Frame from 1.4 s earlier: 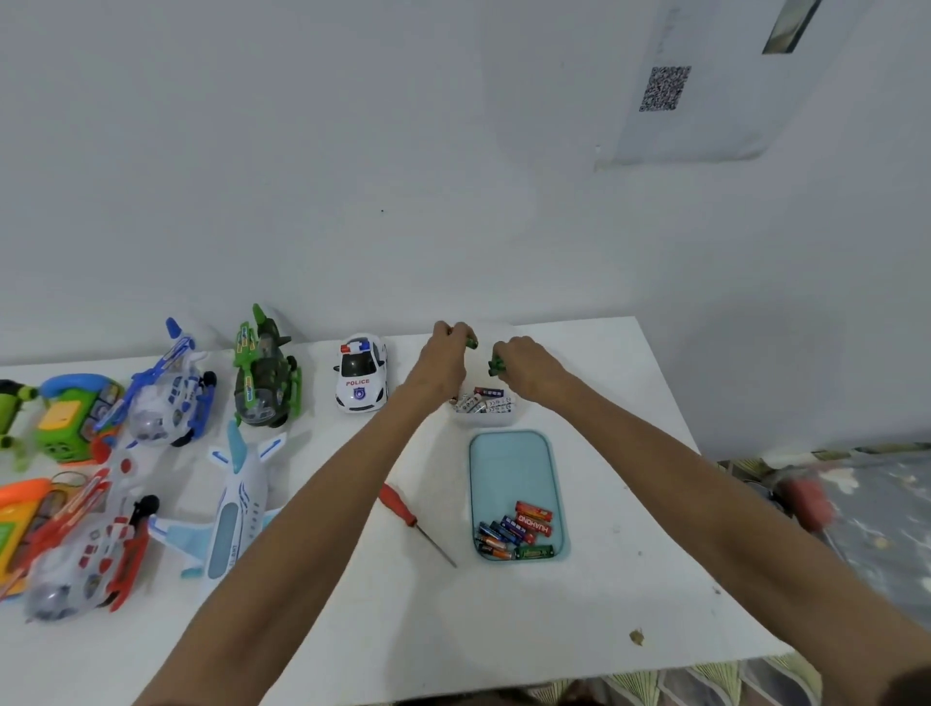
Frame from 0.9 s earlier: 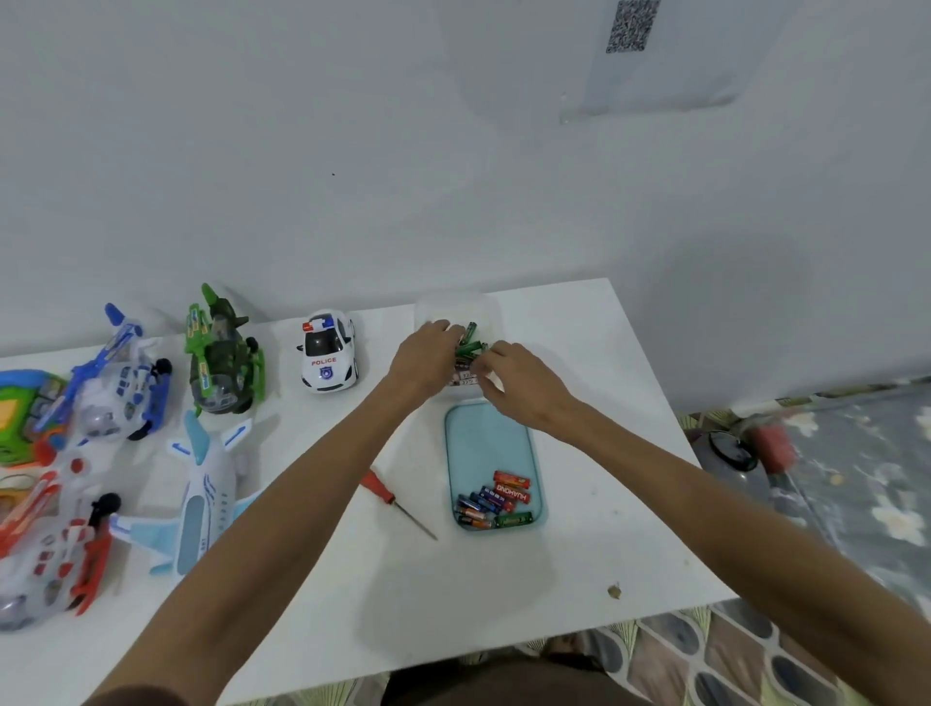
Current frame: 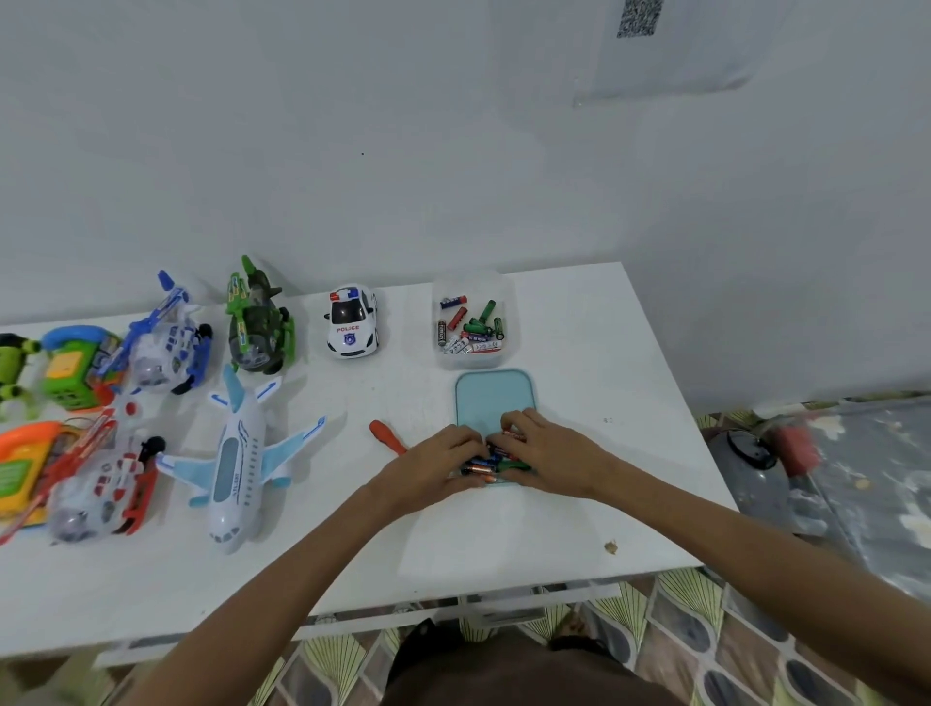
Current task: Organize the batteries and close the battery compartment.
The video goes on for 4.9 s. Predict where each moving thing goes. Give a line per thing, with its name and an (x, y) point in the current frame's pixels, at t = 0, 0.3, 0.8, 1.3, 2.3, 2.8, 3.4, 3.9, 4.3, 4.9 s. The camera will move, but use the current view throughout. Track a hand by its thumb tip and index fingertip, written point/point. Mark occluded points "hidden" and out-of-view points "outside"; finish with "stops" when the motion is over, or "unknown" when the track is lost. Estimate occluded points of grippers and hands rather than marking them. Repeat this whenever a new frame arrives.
light blue container lid: (496, 416) (496, 416) (496, 416) (496, 416) (496, 416) (496, 416) (496, 416) (496, 416) (496, 416) (488, 356)
red-handled screwdriver: (396, 443) (396, 443) (396, 443) (396, 443) (396, 443) (396, 443) (402, 396) (466, 287) (473, 318) (466, 316)
bunch of assorted batteries: (490, 461) (493, 458) (494, 435) (465, 311) (455, 311) stops
single red battery: hidden hidden hidden (439, 462) (440, 459) (441, 397) hidden hidden hidden hidden
left hand: (484, 478)/(485, 455) (481, 462)/(483, 452) (468, 441)/(484, 440) (447, 304)/(449, 315) (415, 388)/(426, 385) (401, 411)/(414, 402) (390, 400)/(401, 394) (456, 302)/(445, 309) (464, 317)/(453, 334) (441, 379)/(477, 345)
right hand: (500, 469)/(494, 440) (508, 457)/(506, 437) (524, 438)/(514, 430) (477, 299)/(482, 307) (445, 441)/(433, 430) (447, 396)/(444, 392) (520, 336)/(511, 324) (515, 376)/(519, 364) (528, 370)/(518, 370) (548, 337)/(531, 345)

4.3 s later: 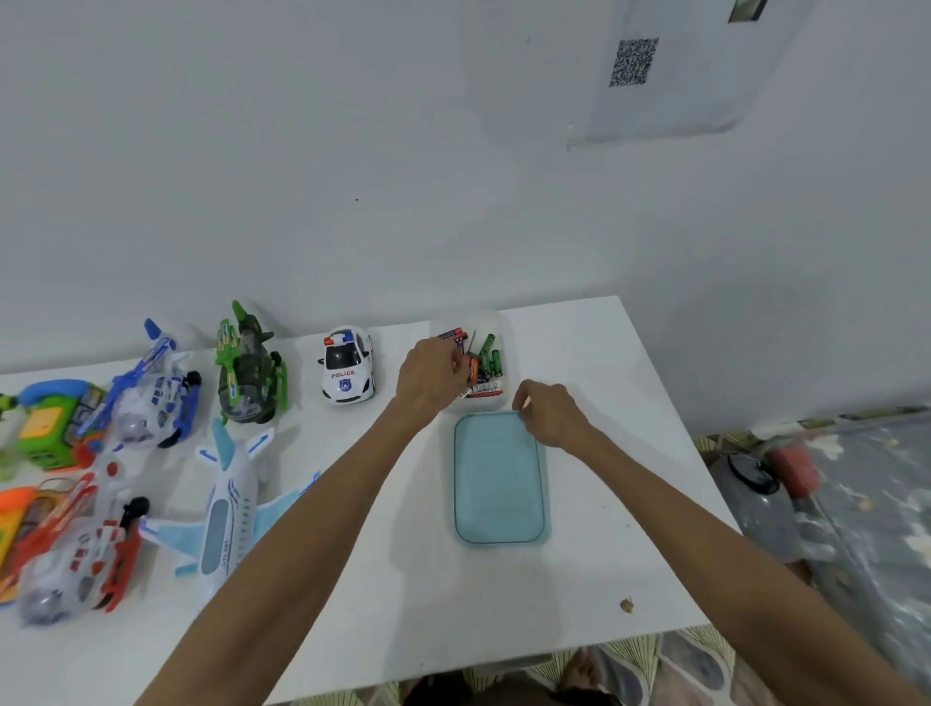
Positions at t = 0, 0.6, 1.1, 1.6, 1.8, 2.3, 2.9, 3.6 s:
light blue container lid: (499, 477) (490, 405) (491, 375) (460, 328) (466, 341) (468, 351) stops
left hand: (462, 360)/(452, 379) (442, 429)/(478, 392) (479, 366)/(495, 339) (430, 316)/(422, 297) (426, 326)/(436, 339) (430, 338)/(423, 345) (442, 313)/(441, 329) (435, 353)/(441, 349)
right hand: (530, 412)/(520, 413) (550, 381)/(533, 390) (511, 289)/(503, 300) (497, 322)/(501, 328) (505, 330)/(508, 349) (498, 336)/(501, 346) (491, 304)/(488, 323) (492, 351)/(486, 358)

